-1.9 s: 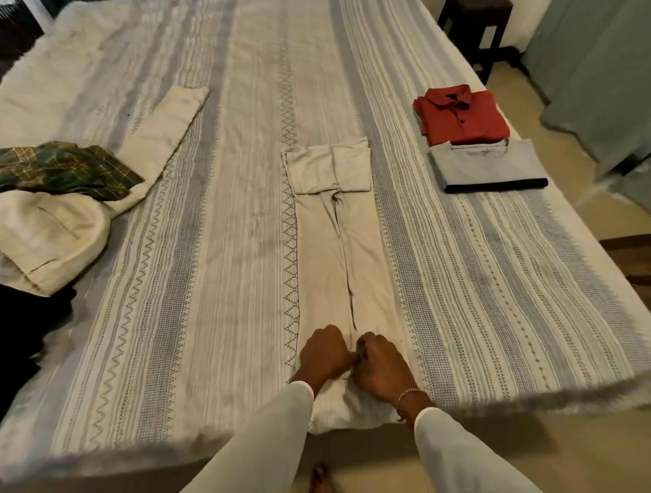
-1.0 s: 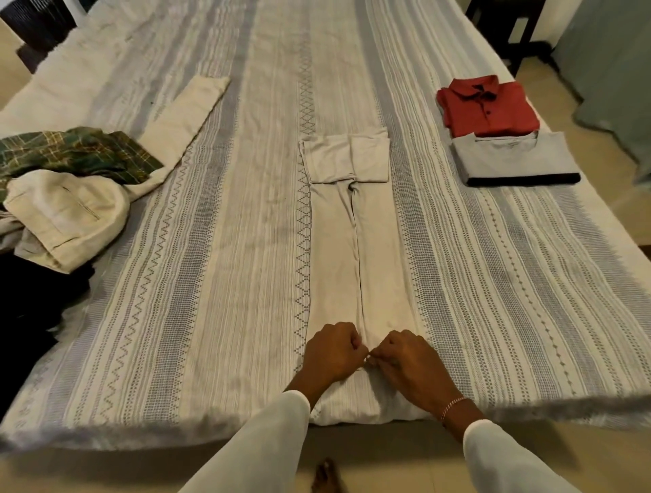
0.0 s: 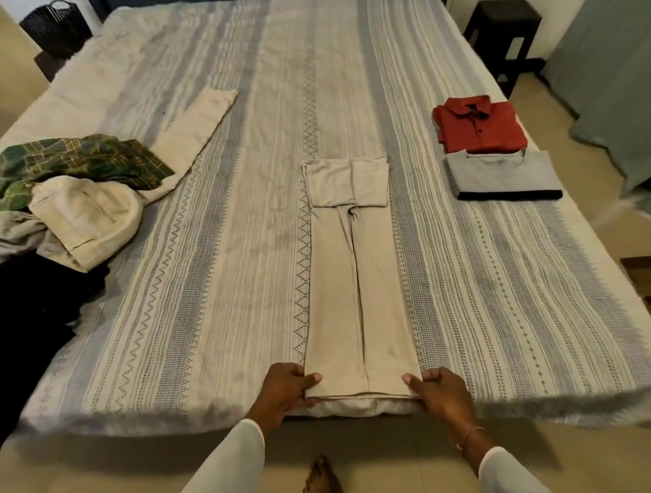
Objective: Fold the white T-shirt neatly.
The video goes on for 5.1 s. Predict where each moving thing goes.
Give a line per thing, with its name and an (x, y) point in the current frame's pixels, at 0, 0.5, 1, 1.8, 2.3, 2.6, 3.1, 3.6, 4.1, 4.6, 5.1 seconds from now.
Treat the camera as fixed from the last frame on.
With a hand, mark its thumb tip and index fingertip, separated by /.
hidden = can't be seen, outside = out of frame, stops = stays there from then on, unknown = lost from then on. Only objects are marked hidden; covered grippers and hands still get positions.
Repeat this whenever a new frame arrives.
white T-shirt with blue print: (356, 276) (354, 242) (351, 233) (351, 231) (357, 252) (356, 229) (352, 221) (347, 214) (352, 224) (354, 251) (355, 234)
left hand: (321, 380)/(312, 384) (313, 307)/(313, 311) (312, 252)/(313, 256) (318, 296)/(311, 303) (315, 318)/(313, 320) (316, 293)/(314, 278) (316, 217)/(313, 222) (333, 224)/(324, 215) (313, 277)/(316, 262) (318, 305)/(316, 295) (309, 208)/(310, 223)
right hand: (404, 379)/(419, 383) (415, 289)/(407, 299) (391, 252)/(394, 254) (390, 294)/(400, 300) (406, 324)/(404, 322) (412, 295)/(409, 279) (395, 218)/(399, 229) (372, 232)/(382, 220) (397, 277)/(393, 260) (407, 301)/(405, 291) (401, 207)/(400, 214)

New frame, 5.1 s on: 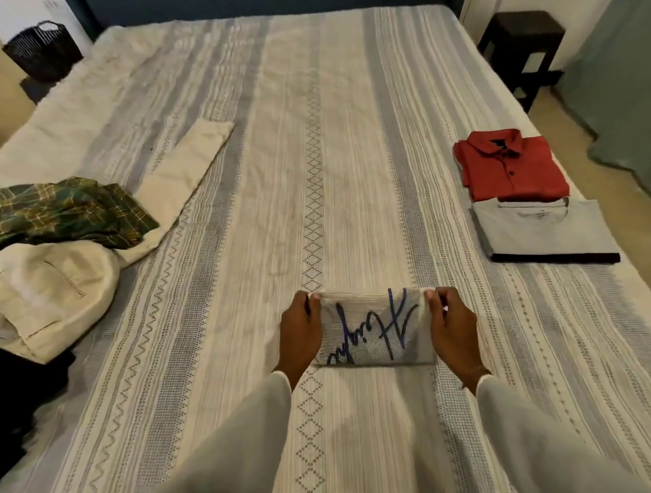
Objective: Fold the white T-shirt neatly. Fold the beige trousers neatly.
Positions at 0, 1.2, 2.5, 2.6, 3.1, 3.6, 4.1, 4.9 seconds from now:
white T-shirt with blue print: (372, 328) (374, 317) (406, 325) (418, 313) (553, 225) (545, 228) (596, 204) (524, 204)
left hand: (314, 294)/(317, 311) (339, 298)/(333, 293) (364, 297)/(366, 300) (376, 288)/(378, 285) (501, 205)/(492, 204) (503, 209)/(483, 212) (494, 214)/(461, 194) (174, 254)/(139, 227)
right hand: (431, 294)/(428, 300) (306, 324)/(340, 298) (450, 302)/(446, 305) (461, 291)/(459, 296) (599, 199)/(597, 205) (576, 211)/(588, 215) (533, 190)/(539, 188) (202, 198)/(208, 187)

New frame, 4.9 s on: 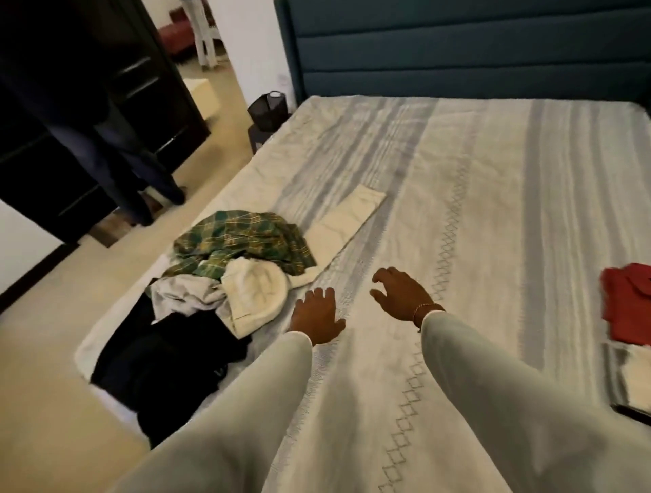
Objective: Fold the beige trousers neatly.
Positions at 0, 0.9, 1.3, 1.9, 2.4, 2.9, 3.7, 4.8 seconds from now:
beige trousers: (260, 289) (239, 280) (218, 278) (201, 283) (291, 294) (422, 260) (642, 295) hidden
left hand: (346, 320)/(328, 294) (243, 322)/(236, 319) (253, 302)/(254, 305) (284, 282)/(284, 270) (321, 144)/(335, 141) (473, 113)/(496, 65) (413, 141)/(420, 131) unknown
right hand: (371, 290)/(375, 280) (230, 309)/(251, 294) (239, 282)/(242, 248) (248, 262)/(239, 265) (309, 130)/(333, 92) (532, 23)/(519, 33) outside unknown

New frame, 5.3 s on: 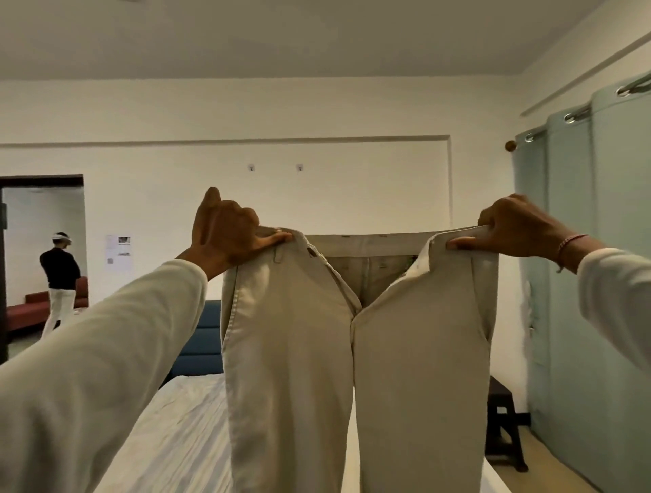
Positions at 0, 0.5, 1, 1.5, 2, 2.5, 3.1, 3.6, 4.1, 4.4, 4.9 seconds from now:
beige trousers: (361, 361) (350, 378) (343, 395) (346, 414) (352, 415) (363, 419) (350, 401) (380, 378) (351, 388) (343, 386) (340, 368)
left hand: (292, 234)/(240, 241) (297, 260)/(239, 261) (320, 285)/(262, 279) (334, 296)/(298, 291) (355, 273)/(332, 296) (352, 323)/(351, 304) (316, 278)/(317, 249) (304, 241)/(310, 239) (305, 228)/(310, 225) (302, 220)/(307, 216) (242, 223)/(256, 228)
right hand: (456, 241)/(492, 245) (445, 272)/(431, 265) (431, 318)/(378, 299) (405, 348)/(408, 350) (349, 294)/(351, 301) (363, 286)/(367, 306) (390, 292)/(406, 285) (379, 241)/(406, 224) (417, 284)/(414, 319) (400, 354)/(389, 385) (402, 311)/(401, 310)

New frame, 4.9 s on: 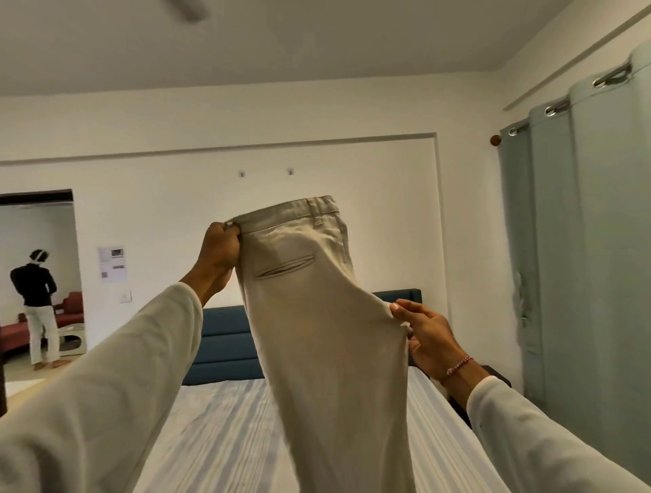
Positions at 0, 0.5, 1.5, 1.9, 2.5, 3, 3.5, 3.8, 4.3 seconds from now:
beige trousers: (336, 366) (332, 393) (300, 472) outside outside outside outside outside outside
left hand: (233, 230)/(247, 235) (229, 303)/(241, 318) (254, 284)/(230, 287) (403, 281)/(345, 300) (289, 430)/(280, 477) outside outside outside outside
right hand: (393, 307)/(393, 307) (369, 309)/(371, 308) (386, 389)/(376, 390) (609, 418)/(580, 425) (482, 402)/(484, 381) outside outside outside outside

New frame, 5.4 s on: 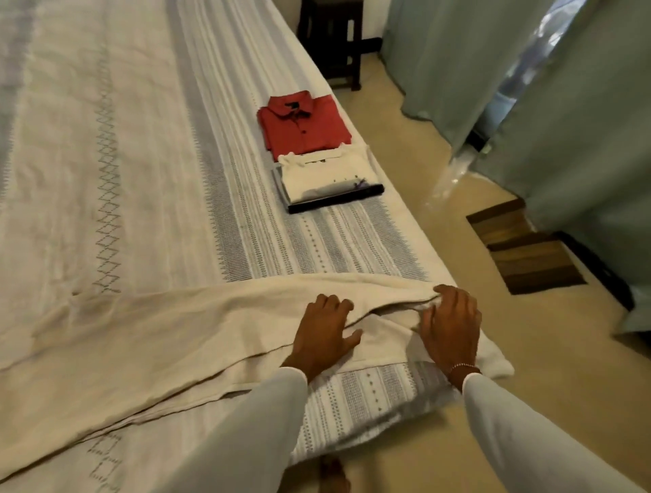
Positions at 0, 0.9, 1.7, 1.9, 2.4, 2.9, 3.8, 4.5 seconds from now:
beige trousers: (168, 346) (234, 316) (237, 329) (224, 332) (216, 332) (199, 340) (199, 343) (191, 347)
left hand: (362, 333)/(349, 314) (408, 229)/(402, 233) (415, 311)/(411, 293) (401, 316)/(394, 306) (377, 343)/(383, 322) (344, 323)/(333, 314) (298, 361)/(282, 355) (254, 400)/(264, 376)
right hand: (432, 311)/(437, 295) (443, 265)/(444, 271) (425, 263)/(438, 274) (428, 259)/(437, 264) (437, 266)/(443, 270) (437, 264)/(448, 268) (428, 265)/(448, 273) (431, 266)/(446, 273)

